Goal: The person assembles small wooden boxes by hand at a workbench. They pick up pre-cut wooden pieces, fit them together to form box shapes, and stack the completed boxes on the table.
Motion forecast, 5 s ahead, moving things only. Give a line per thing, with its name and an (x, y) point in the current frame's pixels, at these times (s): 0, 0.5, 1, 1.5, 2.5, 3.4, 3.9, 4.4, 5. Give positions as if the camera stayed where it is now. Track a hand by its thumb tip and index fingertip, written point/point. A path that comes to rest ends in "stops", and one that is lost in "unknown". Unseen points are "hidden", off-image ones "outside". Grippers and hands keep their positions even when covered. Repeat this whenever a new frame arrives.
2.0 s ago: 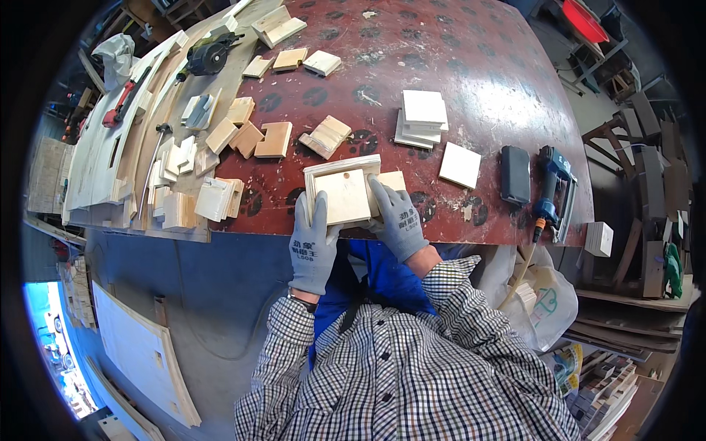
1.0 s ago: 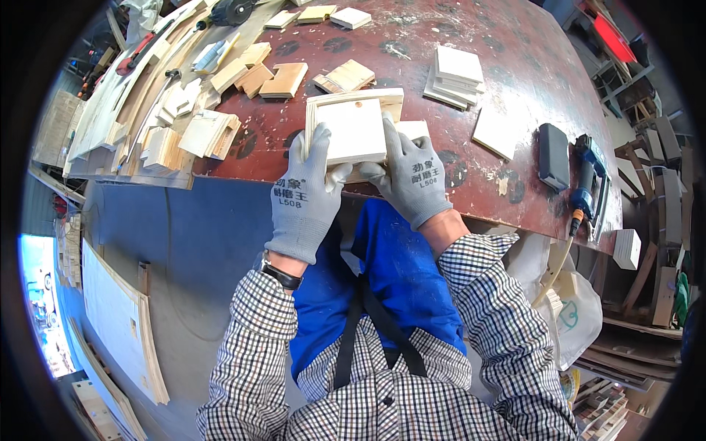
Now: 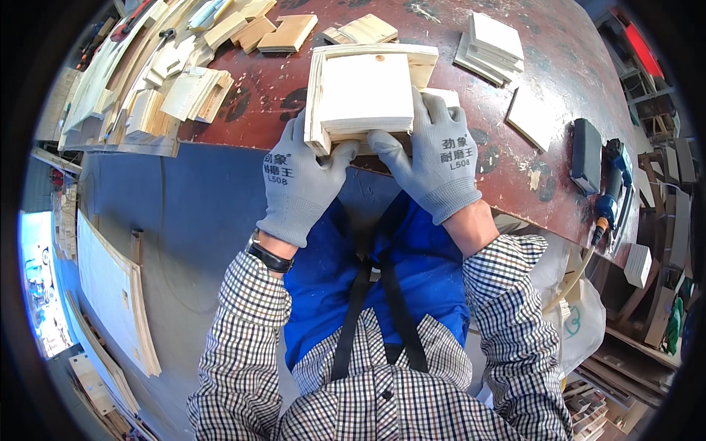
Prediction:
pale wooden square with a knot: (366, 92) (383, 96) (382, 98) (378, 96) (376, 100) (379, 100) (371, 102) stops
cracked pale wooden block: (190, 93) (190, 93) (190, 93) (190, 93) (197, 88) (266, 95) (217, 87) (170, 103) (207, 99)
light notched wooden board: hidden hidden hidden hidden hidden hidden hidden (179, 99) (223, 92)
left hand: (351, 149)/(324, 117) (366, 149)/(335, 112) (371, 146)/(326, 104) (367, 146)/(327, 96) (219, 99)/(172, 64) (279, 122)/(239, 70) (239, 98)/(187, 66) (185, 105)/(166, 98) (221, 113)/(189, 85)
right hand: (366, 142)/(408, 94) (381, 145)/(423, 92) (373, 144)/(422, 78) (367, 144)/(429, 70) (370, 149)/(426, 81) (371, 149)/(425, 84) (364, 153)/(417, 86) stops

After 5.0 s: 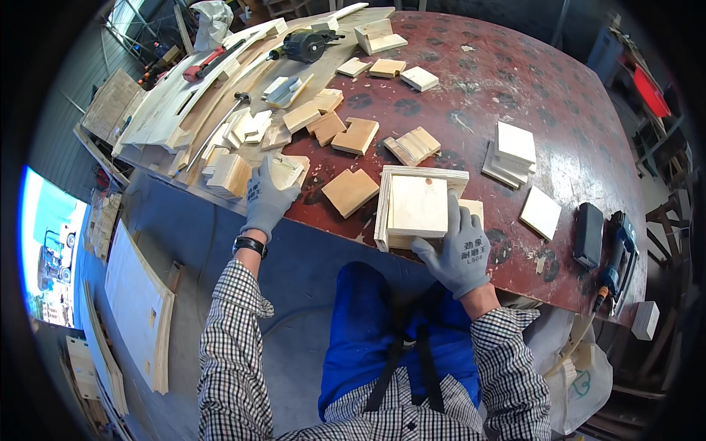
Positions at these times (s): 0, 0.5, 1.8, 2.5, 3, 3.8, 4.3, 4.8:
cracked pale wooden block: (282, 172) (301, 154) (422, 204) (411, 197) (414, 198) (415, 198) (427, 198) (433, 196)
left hand: (295, 189)/(269, 157) (317, 175)/(282, 137) (422, 234)/(425, 165) (406, 241)/(394, 155) (397, 229)/(389, 178) (404, 240)/(372, 185) (413, 235)/(382, 184) (419, 228)/(387, 188)
right hand: (413, 243)/(452, 194) (416, 242)/(458, 193) (411, 241)/(452, 193) (408, 239)/(453, 189) (411, 239)/(452, 186) (416, 237)/(454, 188) (422, 238)/(463, 188) (428, 239)/(467, 190)

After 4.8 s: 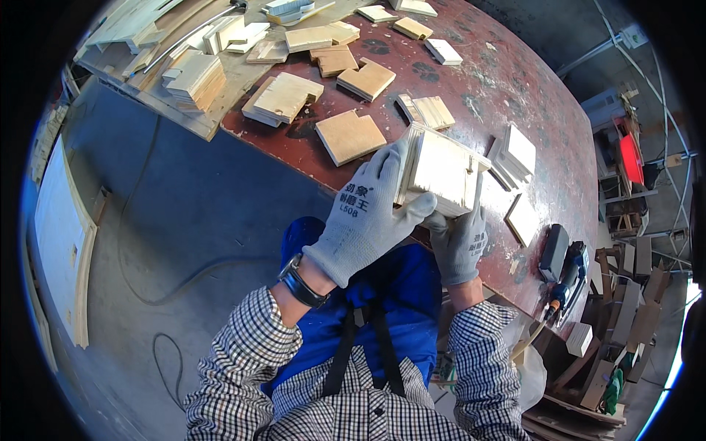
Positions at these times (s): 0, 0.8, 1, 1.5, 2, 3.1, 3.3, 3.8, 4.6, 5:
pale wooden square with a knot: hidden hidden hidden hidden hidden (420, 165) (425, 165) (445, 171) (495, 260) (484, 257)
cracked pale wooden block: (445, 172) (425, 166) (420, 165) (424, 166) (421, 161) (317, 214) (296, 265) (313, 296) (407, 253) (419, 163)
plain pale wooden square: hidden hidden hidden hidden hidden hidden (409, 187) (427, 189) (483, 257) (477, 251)
left hand: (431, 201)/(402, 147) (408, 193)/(400, 145) (399, 187)/(389, 139) (398, 189)/(415, 133) (398, 186)/(406, 122) (295, 282)/(277, 189) (281, 319)/(261, 237) (313, 346)/(280, 262) (389, 289)/(391, 219) (397, 186)/(407, 136)
right hand: (421, 214)/(476, 177) (404, 210)/(457, 171) (397, 209)/(446, 172) (397, 206)/(446, 171) (395, 208)/(445, 170) (420, 204)/(447, 165) (430, 200)/(457, 164) (468, 199)/(468, 168) (512, 276)/(514, 262) (496, 277)/(501, 264)

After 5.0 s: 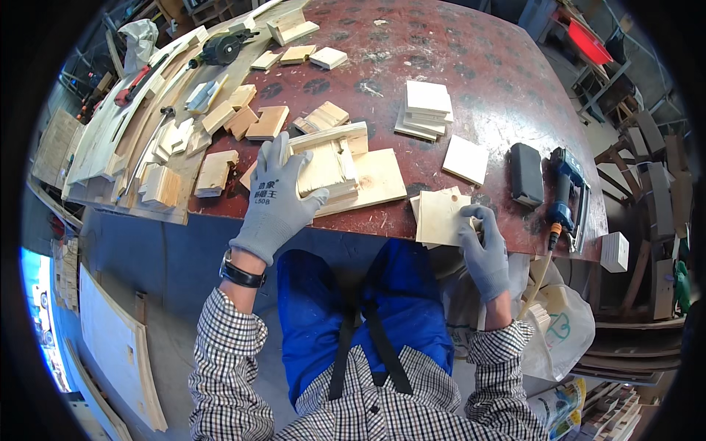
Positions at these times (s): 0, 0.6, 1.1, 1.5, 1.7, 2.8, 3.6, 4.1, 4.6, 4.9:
pale wooden square with a knot: (443, 217) (446, 213) (446, 213) (440, 213) (438, 212) (440, 203) (419, 176) (337, 169) (322, 167) (330, 164)
cracked pale wooden block: (323, 169) (321, 168) (322, 166) (323, 172) (318, 172) (307, 174) (307, 174) (307, 174) hidden hidden
plain pale wooden square: (434, 215) (422, 216) (408, 218) (391, 219) stops
left hand: (318, 196)/(302, 153) (327, 203)/(301, 154) (324, 201)/(314, 163) (323, 201)/(313, 162) (320, 201)/(299, 152) (322, 201)/(282, 156) (325, 199)/(284, 155) (323, 200)/(285, 155) (323, 199)/(302, 154) (322, 201)/(307, 158)
right hand: (464, 231)/(465, 216) (369, 174)/(389, 148) (367, 193)/(371, 155) (441, 237)/(448, 180) (439, 242)/(437, 185) (447, 227)/(435, 177) (415, 217)/(415, 148) (351, 202)/(323, 153) (337, 196)/(313, 155) (347, 189)/(363, 121)

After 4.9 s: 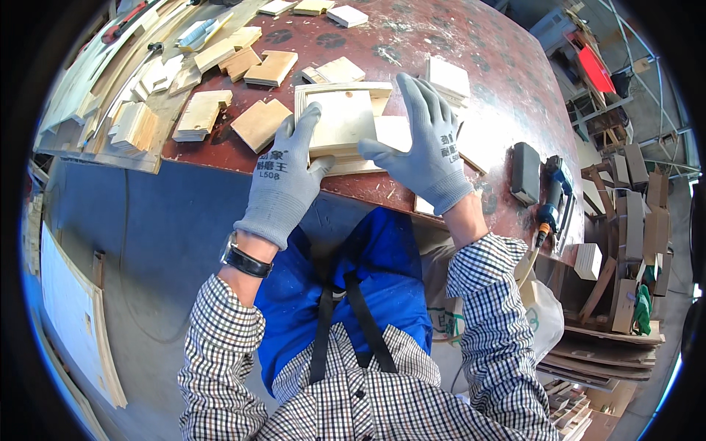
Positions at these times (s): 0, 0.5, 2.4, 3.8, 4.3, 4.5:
pale wooden square with a knot: (341, 120) (341, 115) (339, 118) (339, 105) (462, 156) (443, 183)
left hand: (322, 160)/(316, 110) (321, 158)/(306, 102) (321, 159)/(294, 98) (316, 155)/(294, 96) (319, 159)/(308, 110) (323, 158)/(308, 109)
right hand: (356, 151)/(393, 81) (361, 135)/(361, 106) (347, 147)/(335, 94) (353, 121)/(353, 92) (464, 185)/(475, 159) (454, 209)/(460, 183)

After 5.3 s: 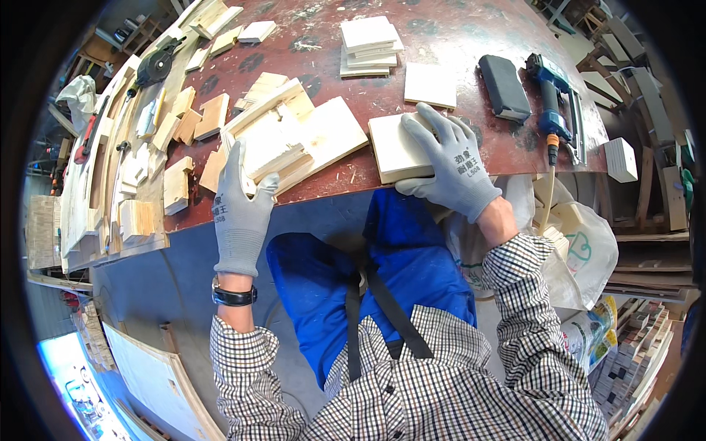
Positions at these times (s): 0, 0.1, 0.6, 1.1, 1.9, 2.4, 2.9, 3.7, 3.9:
thin pale wooden square: hidden hidden hidden hidden hidden (290, 149) (430, 116) (473, 143) (473, 143)
left hand: (274, 176)/(238, 141) (274, 176)/(239, 142) (277, 175)/(242, 142) (275, 174)/(242, 140) (274, 160)/(242, 142) (262, 156)/(241, 138) (269, 159)/(245, 140) (284, 187)/(232, 146) (285, 180)/(237, 149)
right hand: (401, 187)/(408, 119) (402, 187)/(409, 119) (405, 186)/(413, 120) (304, 164)/(309, 111) (298, 154)/(304, 112) (293, 140)/(305, 121) (476, 133)/(467, 111) (330, 147)/(342, 95) (295, 163)/(300, 112)

